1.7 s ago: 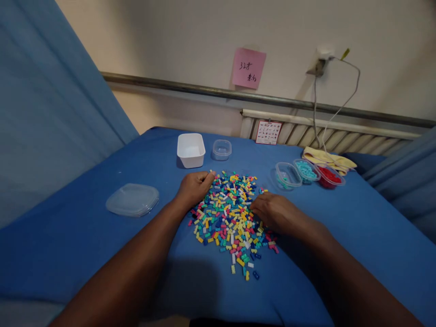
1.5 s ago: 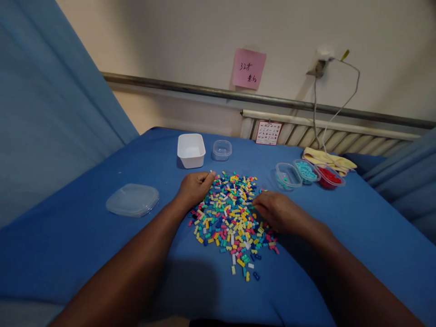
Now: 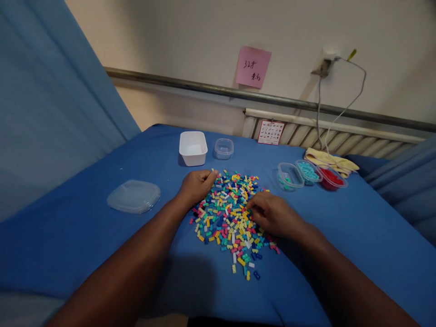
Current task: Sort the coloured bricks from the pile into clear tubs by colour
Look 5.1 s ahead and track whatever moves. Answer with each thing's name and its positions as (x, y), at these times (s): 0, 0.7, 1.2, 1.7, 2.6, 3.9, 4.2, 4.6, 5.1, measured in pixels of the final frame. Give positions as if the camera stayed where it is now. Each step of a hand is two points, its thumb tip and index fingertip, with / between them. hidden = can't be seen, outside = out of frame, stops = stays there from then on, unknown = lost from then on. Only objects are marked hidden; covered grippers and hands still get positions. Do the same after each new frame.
small green brick: hidden hidden hidden hidden hidden (254, 243) (284, 187) (303, 169) hidden
right hand: (256, 210)/(249, 210) (251, 213)/(250, 219) (293, 179)/(292, 177) (265, 208)/(258, 206) (250, 227)/(253, 234) (262, 247)/(266, 252) (286, 192)/(284, 189) (302, 174)/(299, 167) (251, 264)/(249, 267)

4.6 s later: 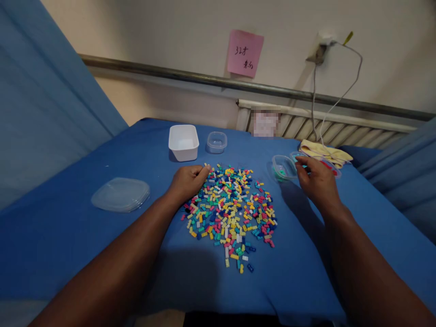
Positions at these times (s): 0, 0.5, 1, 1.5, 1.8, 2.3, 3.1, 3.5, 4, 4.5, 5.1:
small green brick: hidden hidden hidden hidden hidden hidden hidden hidden hidden (206, 240) (212, 219)
left hand: (211, 167)/(200, 183) (212, 168)/(202, 184) (212, 169)/(201, 184) (212, 169)/(202, 184) (212, 169)/(202, 184) (211, 168)/(202, 183) (212, 169)/(201, 184) (212, 170)/(203, 186) (202, 161)/(198, 179) stops
right hand: (296, 166)/(293, 159) (243, 258)/(242, 262) (245, 257)/(253, 265) (246, 260)/(249, 260) (240, 258)/(246, 264) (244, 248)/(245, 253) (250, 204)/(245, 203) (216, 242)/(219, 245) (219, 241)/(218, 244) (212, 234)/(211, 239) (221, 220)/(217, 220)

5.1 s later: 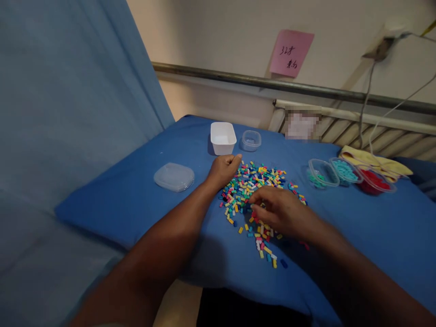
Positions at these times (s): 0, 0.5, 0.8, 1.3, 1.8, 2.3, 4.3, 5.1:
small green brick: (248, 206) (327, 170) hidden hidden hidden hidden hidden hidden
left hand: (242, 156)/(231, 170) (244, 159)/(234, 172) (248, 180)/(242, 184) (234, 209)/(232, 210) (238, 203)/(246, 207) (240, 205)/(242, 213) unknown
right hand: (256, 208)/(252, 208) (326, 171)/(324, 167) (329, 171)/(326, 163) (292, 186)/(285, 182) (295, 184)/(288, 182) (296, 187)/(288, 184) (298, 209)/(291, 212) (295, 203)/(293, 212)

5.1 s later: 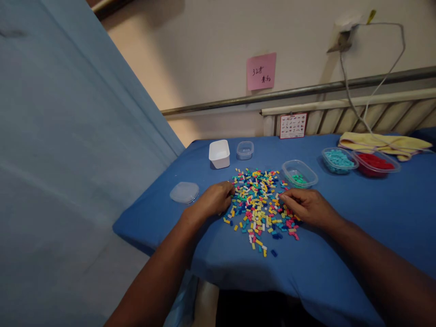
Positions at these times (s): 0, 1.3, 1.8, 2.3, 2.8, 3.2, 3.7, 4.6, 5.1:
left hand: (227, 199)/(234, 198) (242, 186)/(244, 187) (236, 197)/(241, 201) (239, 200)/(241, 204) (265, 172)/(264, 174) (282, 161)/(280, 163) (244, 197)/(246, 201) (248, 188)/(247, 191) (291, 165)/(290, 163)

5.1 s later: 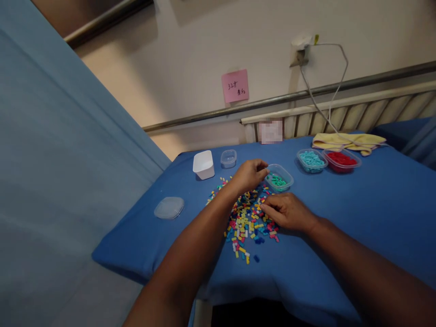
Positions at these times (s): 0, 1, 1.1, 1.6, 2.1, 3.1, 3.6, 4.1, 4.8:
pile of mixed coloured bricks: (247, 217) (240, 207) (239, 206) (245, 214) stops
left hand: (268, 172)/(268, 170) (245, 242)/(245, 215) (251, 246)/(255, 221) (232, 200)/(235, 203) (240, 198)/(243, 200) (270, 170)/(268, 169) (232, 186)/(234, 186) (235, 197)/(241, 196) (239, 197)/(243, 198)
right hand: (262, 207)/(272, 217) (255, 224)/(252, 220) (256, 223)/(260, 224) (260, 206)/(272, 215) (260, 203)/(275, 214) stops

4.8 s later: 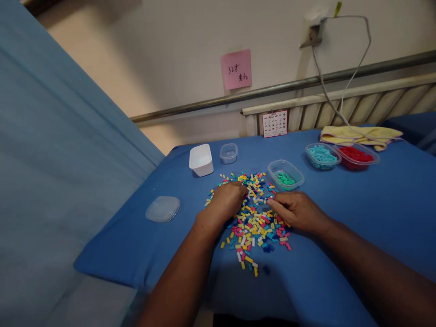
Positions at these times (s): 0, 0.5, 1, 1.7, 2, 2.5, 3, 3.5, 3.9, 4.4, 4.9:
left hand: (242, 196)/(246, 197) (243, 195)/(247, 197) (246, 189)/(246, 192) (265, 163)/(267, 163) (247, 181)/(252, 181) (237, 181)/(242, 180) (233, 183)/(243, 180) (240, 180)/(243, 179) (241, 184)/(245, 183) (242, 184)/(245, 185) (266, 166)/(266, 165)

